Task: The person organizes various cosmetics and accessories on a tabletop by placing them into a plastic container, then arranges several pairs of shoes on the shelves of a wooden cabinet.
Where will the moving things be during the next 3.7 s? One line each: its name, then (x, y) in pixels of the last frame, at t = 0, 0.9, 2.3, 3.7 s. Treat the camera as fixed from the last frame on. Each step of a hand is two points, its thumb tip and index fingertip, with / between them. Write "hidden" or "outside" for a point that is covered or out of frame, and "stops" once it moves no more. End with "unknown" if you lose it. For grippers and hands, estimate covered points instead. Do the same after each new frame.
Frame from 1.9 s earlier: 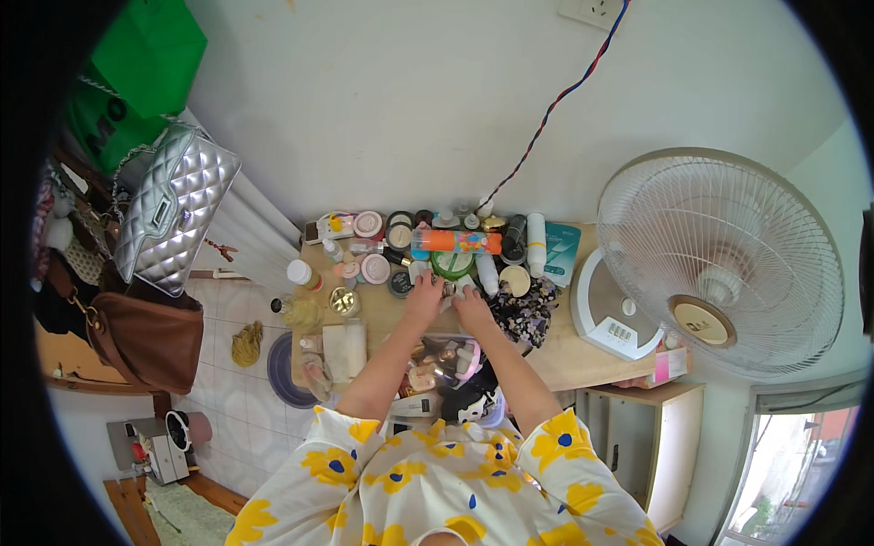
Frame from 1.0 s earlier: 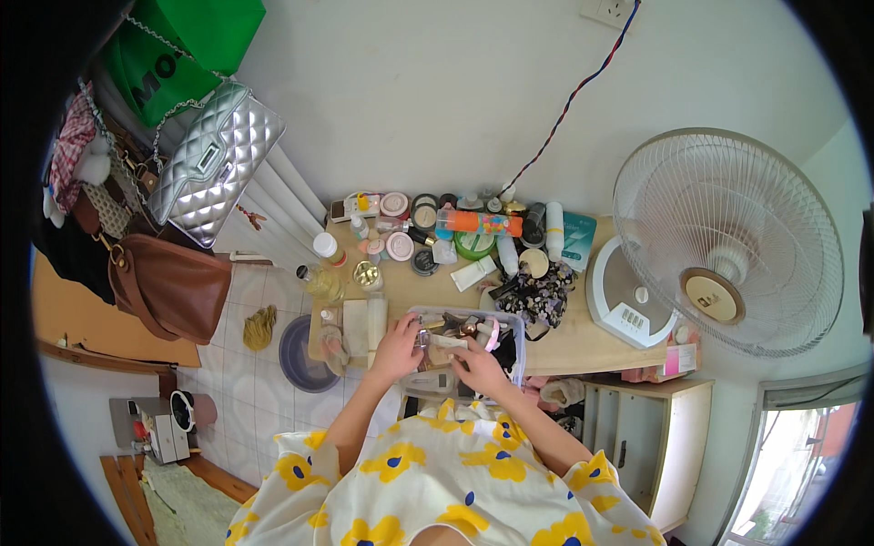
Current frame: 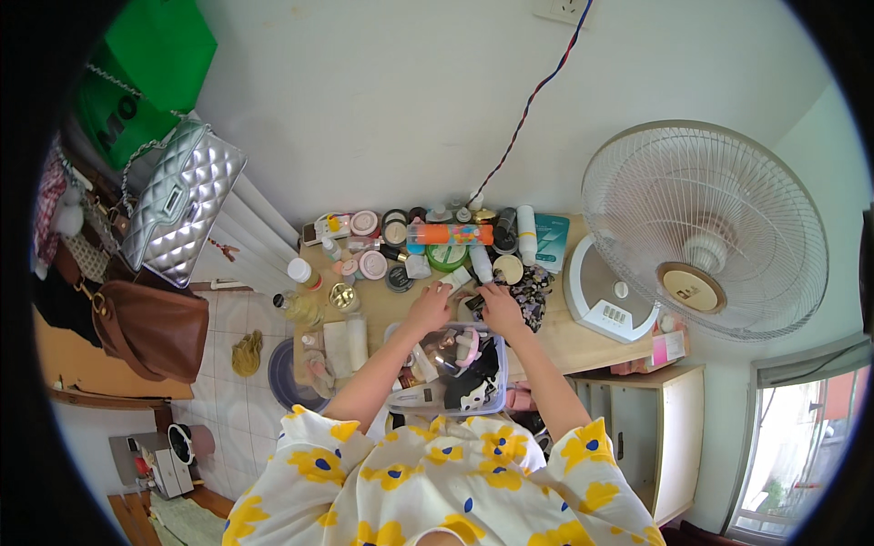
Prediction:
white squeeze tube: (453, 281) (454, 285) (462, 312) hidden
left hand: (445, 311)/(449, 289) (449, 308)/(442, 285) (455, 322)/(456, 308) (454, 304)/(449, 295)
right hand: (487, 308)/(481, 290) (472, 308)/(468, 294) (496, 323)/(494, 308) (507, 312)/(505, 295)

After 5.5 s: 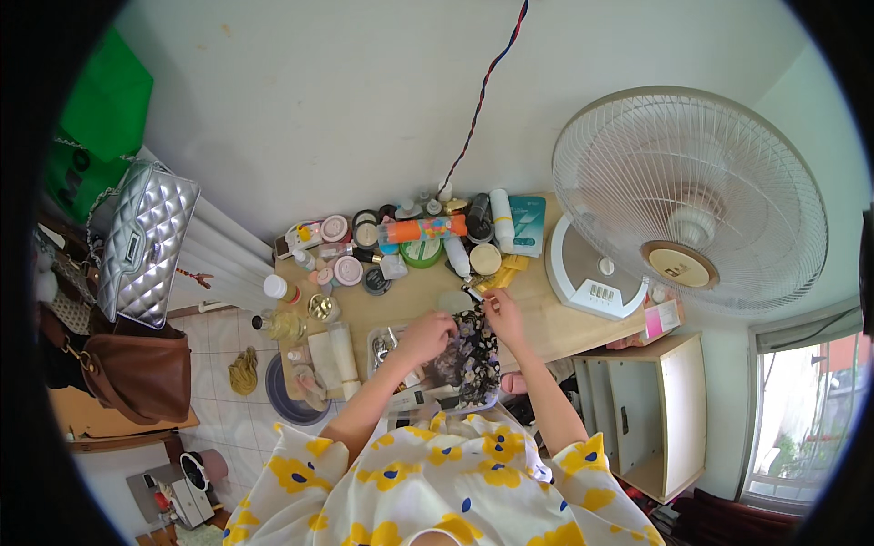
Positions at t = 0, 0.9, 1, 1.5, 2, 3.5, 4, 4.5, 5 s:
small translucent white box: (393, 268) (393, 268) (393, 268) (393, 268) (393, 268) (393, 268) (393, 268) (403, 271) (414, 287)
left hand: (444, 338)/(452, 337) (440, 287)/(450, 273) (440, 289)/(448, 276) (433, 299)/(425, 285) (439, 305)/(429, 296) (404, 396)/(405, 386) (383, 304)/(384, 291) (400, 288)/(402, 261) (415, 297)/(412, 278)
right hand: (487, 302)/(486, 295) (486, 310)/(488, 298) (490, 313)/(493, 302) (498, 305)/(502, 300) (484, 298)/(480, 287) (438, 391)/(435, 384) (427, 310)/(423, 295) (450, 316)/(463, 291) (441, 316)/(457, 283)

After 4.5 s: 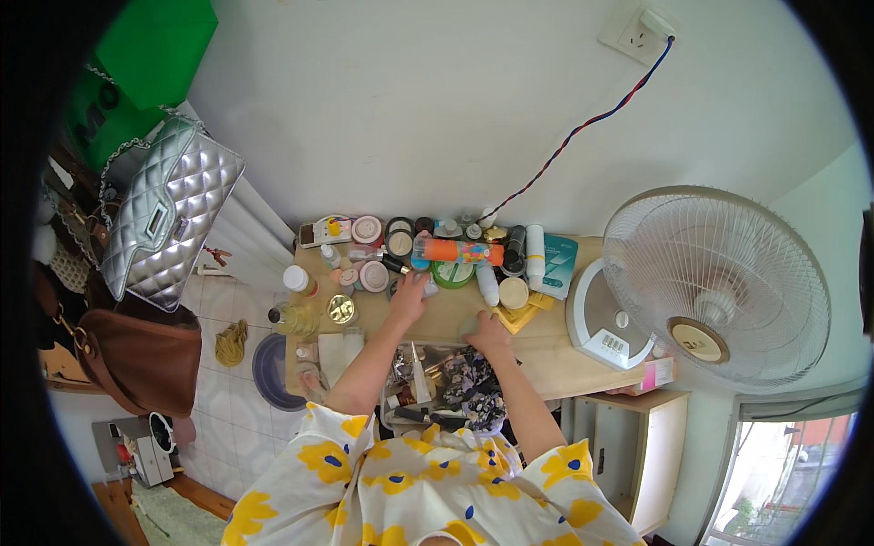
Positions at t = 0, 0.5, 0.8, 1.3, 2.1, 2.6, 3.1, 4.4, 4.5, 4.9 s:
small translucent white box: (427, 285) (436, 304) (431, 323) (441, 385) (430, 387) stops
round pink-lidded jar: (373, 276) (373, 276) (373, 276) (373, 276) (369, 274) (382, 285) (410, 295) (406, 224) (396, 225) (398, 223)
round dark-lidded jar: (397, 289) (397, 289) (397, 289) (397, 289) (397, 289) (397, 289) (418, 298) (408, 237) (398, 238) hidden
left hand: (421, 302)/(428, 275) (435, 314)/(436, 295) (434, 333)/(430, 319) (445, 392)/(450, 381) (379, 286)/(382, 267) (385, 297)/(384, 272) (415, 313)/(415, 280) (403, 241)/(393, 221) (398, 240)/(388, 219) (412, 264)/(405, 234)
right hand: (465, 338)/(481, 317) (456, 336)/(476, 307) (456, 328)/(470, 304) (457, 321)/(462, 297) (418, 305)/(422, 286) (424, 305)/(430, 287) (417, 303)/(422, 291) (418, 227)/(403, 226) (411, 228)/(398, 230) (451, 280)/(454, 259)

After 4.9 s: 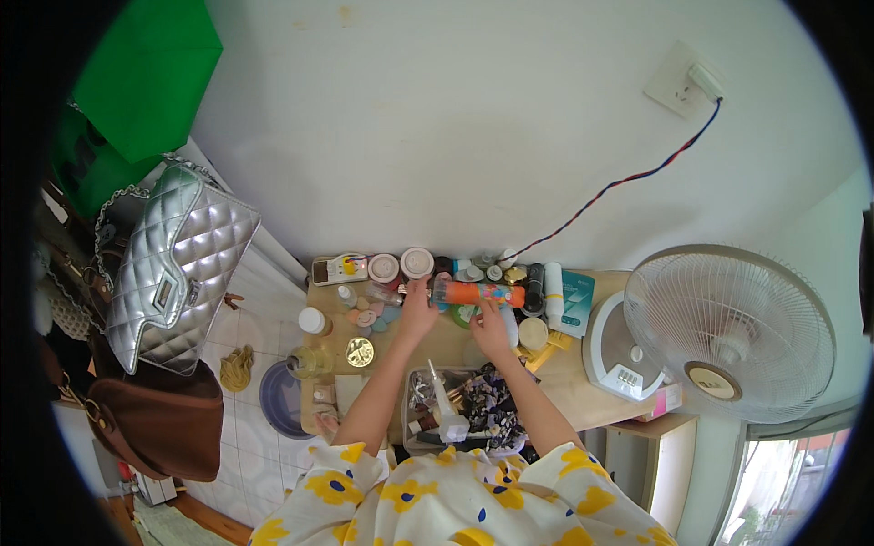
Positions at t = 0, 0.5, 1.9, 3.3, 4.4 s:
orange bottle with clear cap: (478, 293) (484, 294) (493, 314) (510, 295) (519, 283)
tall black bottle: (534, 285) (534, 283) (547, 259) stops
small white bottle: (509, 326) (509, 326) (509, 326) (513, 270) (497, 261)
round cream-lidded jar: (533, 333) (533, 333) (533, 333) (533, 333) (514, 326)
left hand: (430, 304)/(423, 273) (451, 308)/(448, 279) (476, 339)/(467, 310) (507, 311)/(510, 282) (503, 330)/(494, 324)
right hand: (470, 320)/(473, 298) (519, 307)/(532, 281) (521, 270)/(533, 257) (522, 278)/(526, 265) (527, 336)/(540, 328)

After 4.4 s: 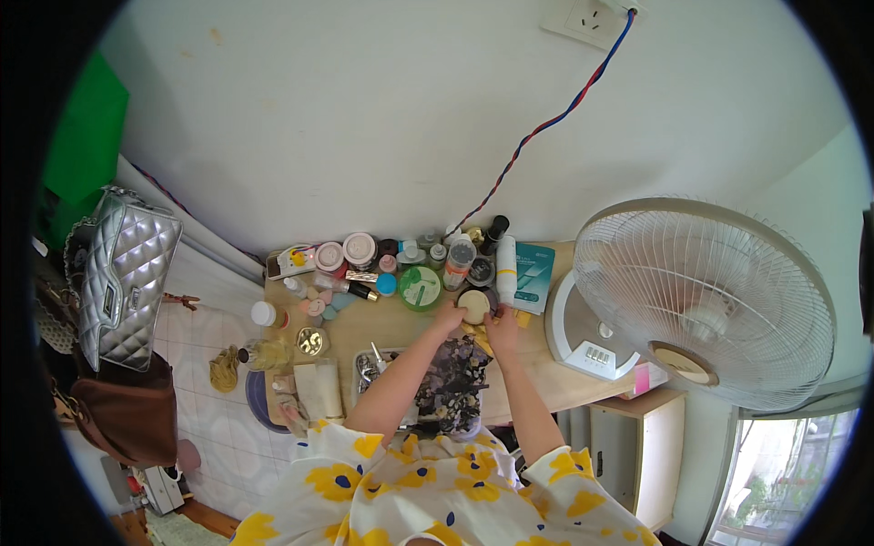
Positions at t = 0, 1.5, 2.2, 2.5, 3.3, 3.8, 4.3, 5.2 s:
round cream-lidded jar: (472, 306) (491, 270) stops
white spray bottle with yellow band: (507, 269) (507, 269) (510, 264) (519, 265) (465, 300) (455, 295) stops
left hand: (463, 310)/(456, 305) (453, 307)/(460, 301) (480, 289)/(484, 284) (468, 293)/(471, 291) (441, 308)/(444, 303) (442, 309)/(446, 299) (390, 336)/(394, 318) (366, 404)/(337, 382)
right hand: (487, 315)/(501, 306) (502, 272)/(514, 273) (503, 301)/(515, 268) (523, 286)/(534, 267) (472, 299)/(481, 284) (460, 301)/(474, 276) (428, 337)/(436, 309) (361, 391)/(342, 373)

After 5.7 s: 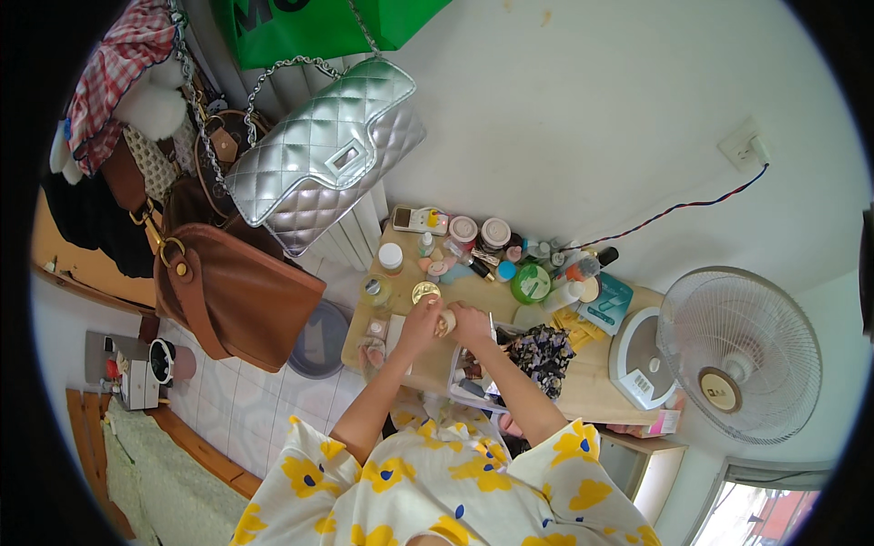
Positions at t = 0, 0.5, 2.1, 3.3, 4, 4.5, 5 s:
tall cream bottle with gold cap: (444, 322) (468, 281) stops
clear bottle of yellow liquid: (377, 291) (377, 291) (377, 291) (377, 291) (377, 291) (371, 291) (400, 283)
left hand: (446, 313)/(435, 302) (441, 301)/(427, 281) (459, 255)/(455, 237) (461, 271)/(471, 250) (451, 258)/(456, 245) (378, 304)/(357, 273) (412, 297)/(393, 270)
right hand: (448, 329)/(448, 309) (451, 298)/(462, 285) (479, 277)/(487, 270) (477, 283)/(487, 261) (486, 282)/(502, 260) (413, 317)/(418, 295) (407, 307)/(416, 278)

